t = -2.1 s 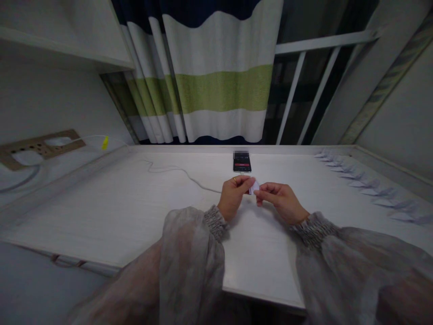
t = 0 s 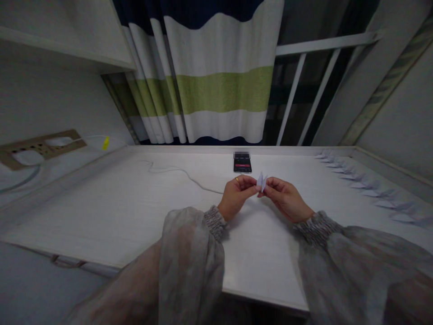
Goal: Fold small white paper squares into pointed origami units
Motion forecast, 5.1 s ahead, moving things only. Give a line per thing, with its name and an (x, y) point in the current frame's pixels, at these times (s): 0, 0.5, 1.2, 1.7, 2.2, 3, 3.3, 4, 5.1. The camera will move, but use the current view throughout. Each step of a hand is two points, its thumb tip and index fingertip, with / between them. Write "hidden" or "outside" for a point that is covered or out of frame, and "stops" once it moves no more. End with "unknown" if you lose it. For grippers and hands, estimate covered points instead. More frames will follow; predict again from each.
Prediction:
right hand: (263, 187)/(263, 189) (262, 185)/(262, 183) (262, 186)/(263, 186) (263, 184)/(267, 181) (262, 186)/(266, 179) (260, 188)/(260, 182) (261, 187)/(260, 184) (263, 185)/(267, 178) (264, 187)/(267, 181)

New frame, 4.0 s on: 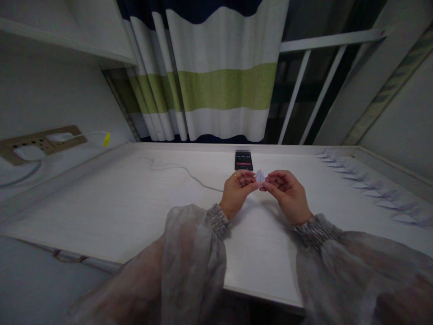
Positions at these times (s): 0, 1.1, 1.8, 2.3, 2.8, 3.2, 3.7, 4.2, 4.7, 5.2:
left hand: (263, 185)/(254, 175) (264, 186)/(258, 182) (260, 189)/(259, 185) (265, 188)/(258, 184) (264, 188)/(253, 180) (262, 187)/(252, 181) (262, 187)/(250, 182) (258, 184)/(260, 181) (259, 183)/(263, 179) (262, 183)/(253, 179)
right hand: (264, 184)/(268, 177) (265, 186)/(268, 180) (267, 188)/(265, 189) (264, 189)/(266, 185) (264, 185)/(267, 178) (262, 185)/(269, 177) (260, 186)/(267, 177) (259, 187)/(260, 184) (262, 185)/(256, 181) (262, 185)/(266, 176)

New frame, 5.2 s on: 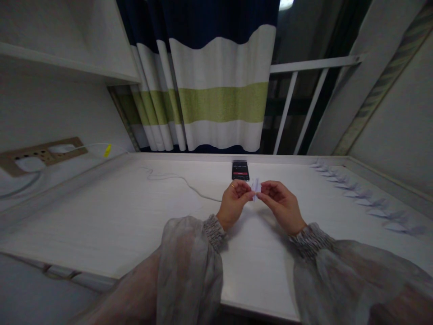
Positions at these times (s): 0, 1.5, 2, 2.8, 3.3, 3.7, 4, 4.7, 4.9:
white folded paper origami piece: (256, 189) (259, 194) (258, 193) (257, 196) (257, 196) (254, 192) (255, 193) (257, 197) (256, 198)
left hand: (257, 193)/(249, 189) (260, 200)/(257, 193) (258, 198)/(255, 193) (256, 199)/(254, 197) (260, 198)/(254, 193) (257, 193)/(243, 187) (256, 193)/(244, 188) (259, 198)/(248, 191) (256, 196)/(245, 190)
right hand: (258, 195)/(261, 186) (259, 193)/(259, 195) (260, 197)/(259, 196) (261, 200)/(261, 198) (260, 197)/(263, 196) (258, 194)/(259, 190) (256, 194)/(258, 193) (260, 194)/(261, 201) (258, 195)/(259, 202)

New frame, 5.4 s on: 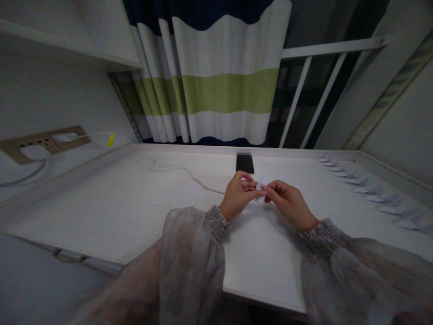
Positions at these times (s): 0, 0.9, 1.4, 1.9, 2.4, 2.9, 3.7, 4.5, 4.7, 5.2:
left hand: (270, 194)/(251, 181) (264, 186)/(245, 181) (260, 186)/(252, 183) (266, 186)/(261, 181) (262, 185)/(255, 183) (264, 187)/(254, 184) (267, 190)/(259, 186) (265, 190)/(261, 188) (266, 191)/(261, 189) (269, 192)/(262, 191)
right hand: (263, 187)/(266, 195) (260, 190)/(262, 193) (261, 191)/(262, 185) (261, 191)/(264, 187) (264, 191)/(256, 187) (268, 189)/(260, 188) (264, 186)/(266, 183) (264, 188)/(263, 187) (264, 188)/(264, 188) (265, 188)/(265, 192)

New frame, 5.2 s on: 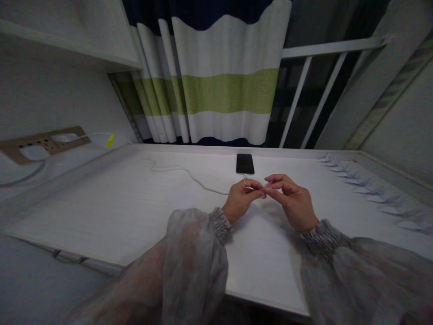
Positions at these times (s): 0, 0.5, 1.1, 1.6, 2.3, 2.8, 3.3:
left hand: (270, 192)/(262, 191) (267, 192)/(260, 190) (270, 192)/(262, 191) (270, 192)/(263, 191) (264, 187)/(258, 186) (269, 194)/(260, 186) (266, 189)/(256, 185)
right hand: (265, 189)/(266, 192) (265, 189)/(266, 187) (268, 187)/(268, 188) (266, 186)/(266, 190) (266, 184)/(263, 181) (265, 187)/(263, 191) (264, 188)/(267, 185)

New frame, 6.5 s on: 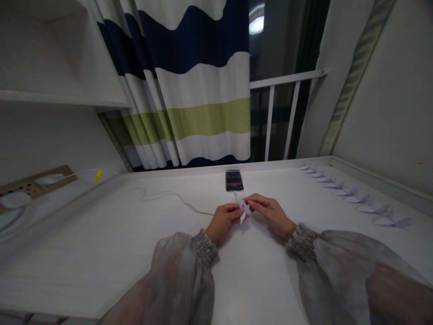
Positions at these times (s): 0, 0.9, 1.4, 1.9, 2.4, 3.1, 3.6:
right hand: (249, 202)/(243, 204) (253, 210)/(250, 210) (251, 211)/(250, 214) (251, 210)/(245, 210) (247, 206)/(245, 204) (249, 205)/(248, 212) (250, 207)/(250, 213)

